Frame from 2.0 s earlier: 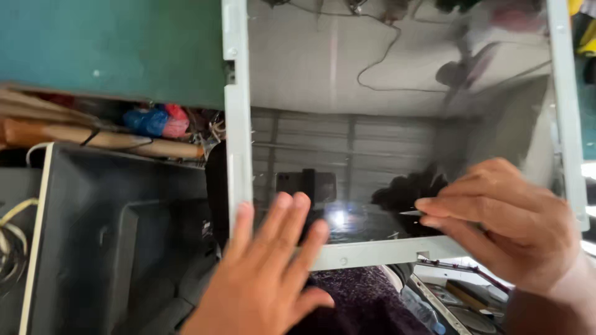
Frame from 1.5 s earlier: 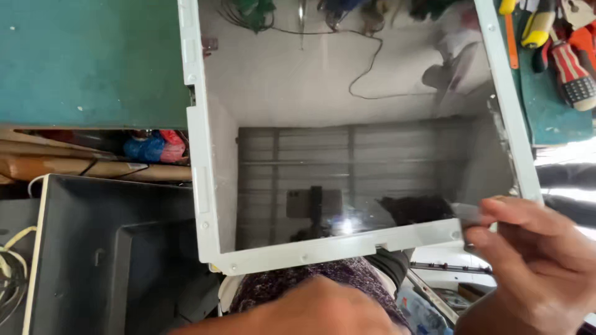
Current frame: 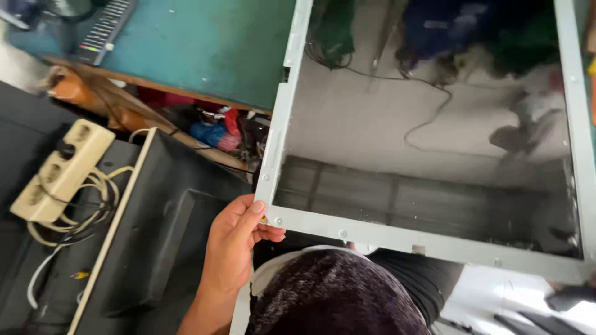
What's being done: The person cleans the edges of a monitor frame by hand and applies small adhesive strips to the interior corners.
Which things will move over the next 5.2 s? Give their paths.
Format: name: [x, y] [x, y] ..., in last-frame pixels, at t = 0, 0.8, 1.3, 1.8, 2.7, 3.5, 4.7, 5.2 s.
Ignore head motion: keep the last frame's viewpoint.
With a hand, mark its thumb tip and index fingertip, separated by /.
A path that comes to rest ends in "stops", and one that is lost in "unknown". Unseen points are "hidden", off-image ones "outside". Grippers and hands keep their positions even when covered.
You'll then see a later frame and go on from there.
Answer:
LCD panel with metal frame: [433, 93] [400, 100] [400, 100] [385, 106] [392, 107] [394, 104] [386, 96] [382, 95]
thin metal cutter blade: hidden hidden hidden hidden [314, 188] [307, 190] [292, 199] [282, 197]
left hand: [261, 209]/[271, 213] [218, 195]/[207, 181] [234, 202]/[233, 187] [256, 206]/[253, 180] [257, 203]/[253, 179] [260, 204]/[255, 181] stops
right hand: outside [484, 215]/[470, 212] [322, 175]/[311, 178] [331, 173]/[319, 194] [334, 190]/[320, 189] [322, 192]/[323, 195] [303, 203]/[305, 205] [291, 205]/[314, 212]

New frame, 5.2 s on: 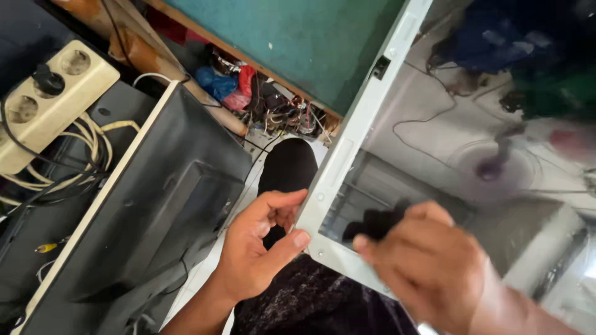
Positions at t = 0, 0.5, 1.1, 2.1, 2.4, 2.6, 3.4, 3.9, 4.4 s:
LCD panel with metal frame: [498, 144] [494, 142] [494, 143] [496, 141] [499, 137] [494, 142] [491, 138] [496, 143] [516, 158]
thin metal cutter blade: [349, 245] [337, 241] [352, 199] [347, 191] hidden hidden hidden hidden hidden
left hand: [305, 238]/[306, 201] [306, 240]/[305, 202] [305, 238]/[306, 200] [306, 241]/[306, 202] [306, 240]/[308, 202] [305, 239]/[305, 203] [304, 239]/[305, 200] [303, 239]/[304, 200] [292, 236]/[292, 199]
right hand: [359, 260]/[388, 277] [351, 253]/[371, 268] [368, 217]/[373, 226] [359, 205]/[386, 231] [364, 217]/[361, 216] [368, 215]/[359, 205] [367, 231]/[347, 236] [389, 240]/[371, 248] [443, 262]/[422, 273]

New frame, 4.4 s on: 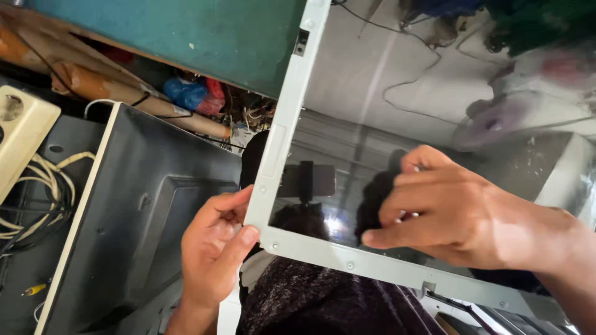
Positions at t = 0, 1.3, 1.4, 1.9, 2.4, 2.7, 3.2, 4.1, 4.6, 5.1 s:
LCD panel with metal frame: [452, 112] [438, 124] [439, 123] [443, 124] [445, 121] [448, 121] [449, 118] [456, 116] stops
left hand: [253, 234]/[249, 197] [233, 228]/[217, 193] [231, 226]/[218, 191] [235, 228]/[221, 195] [237, 228]/[222, 193] [238, 230]/[225, 193] stops
right hand: [391, 235]/[372, 249] [481, 252]/[480, 257] [492, 263]/[476, 264] [479, 261]/[482, 268] [480, 271]/[484, 275] [481, 259]/[485, 264] [468, 272]/[495, 289] [449, 242]/[466, 250] [462, 251]/[446, 244] [458, 180]/[454, 190]

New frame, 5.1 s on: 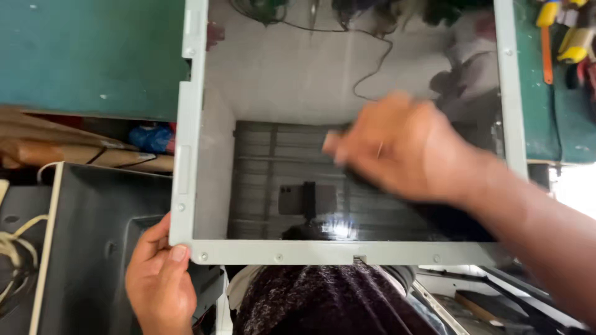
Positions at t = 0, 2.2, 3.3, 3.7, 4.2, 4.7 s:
LCD panel with metal frame: [352, 98] [380, 30] stops
thin metal cutter blade: hidden hidden [390, 268] [403, 238] [414, 254] [399, 312]
left hand: [182, 254]/[171, 224] [346, 211]/[332, 179] [413, 270]/[379, 194] [387, 279]/[376, 224] [390, 265]/[385, 260] [389, 315]/[383, 310]

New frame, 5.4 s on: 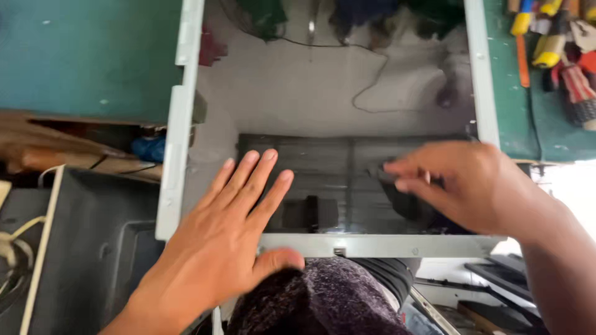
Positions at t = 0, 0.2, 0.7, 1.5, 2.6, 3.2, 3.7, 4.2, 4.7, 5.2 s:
thin metal cutter blade: [380, 172] [361, 224] hidden hidden hidden [412, 198] [385, 198] [371, 199] hidden hidden
left hand: [305, 273]/[297, 181] [321, 311]/[337, 220] [310, 275]/[333, 220] [311, 275]/[339, 227] [309, 276]/[339, 227] [311, 275]/[339, 226] [305, 273]/[322, 227] [323, 276]/[343, 223] [312, 279]/[331, 216] [313, 278]/[333, 212]
right hand: [403, 194]/[388, 177] [388, 225]/[377, 223] [402, 222]/[376, 228] [440, 213]/[414, 222] [430, 226]/[418, 226] [439, 216]/[425, 213] [428, 185]/[424, 183] [396, 194]/[388, 192] [432, 182]/[420, 191] [431, 172]/[429, 180]

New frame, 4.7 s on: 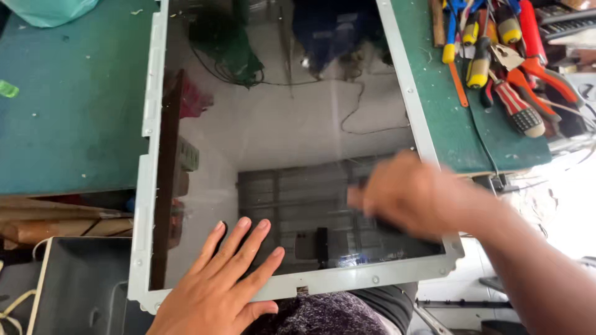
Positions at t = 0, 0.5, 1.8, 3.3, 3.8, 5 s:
thin metal cutter blade: hidden hidden hidden [402, 218] [401, 238] hidden
left hand: [280, 313]/[284, 249] [281, 312]/[284, 245] [281, 313]/[285, 246] [402, 203]/[388, 167] [402, 231]/[395, 234] unknown
right hand: [367, 205]/[362, 214] [366, 195]/[369, 202] [375, 234]/[358, 249] [403, 229]/[420, 212] [410, 246]/[413, 234] [466, 210]/[444, 226]

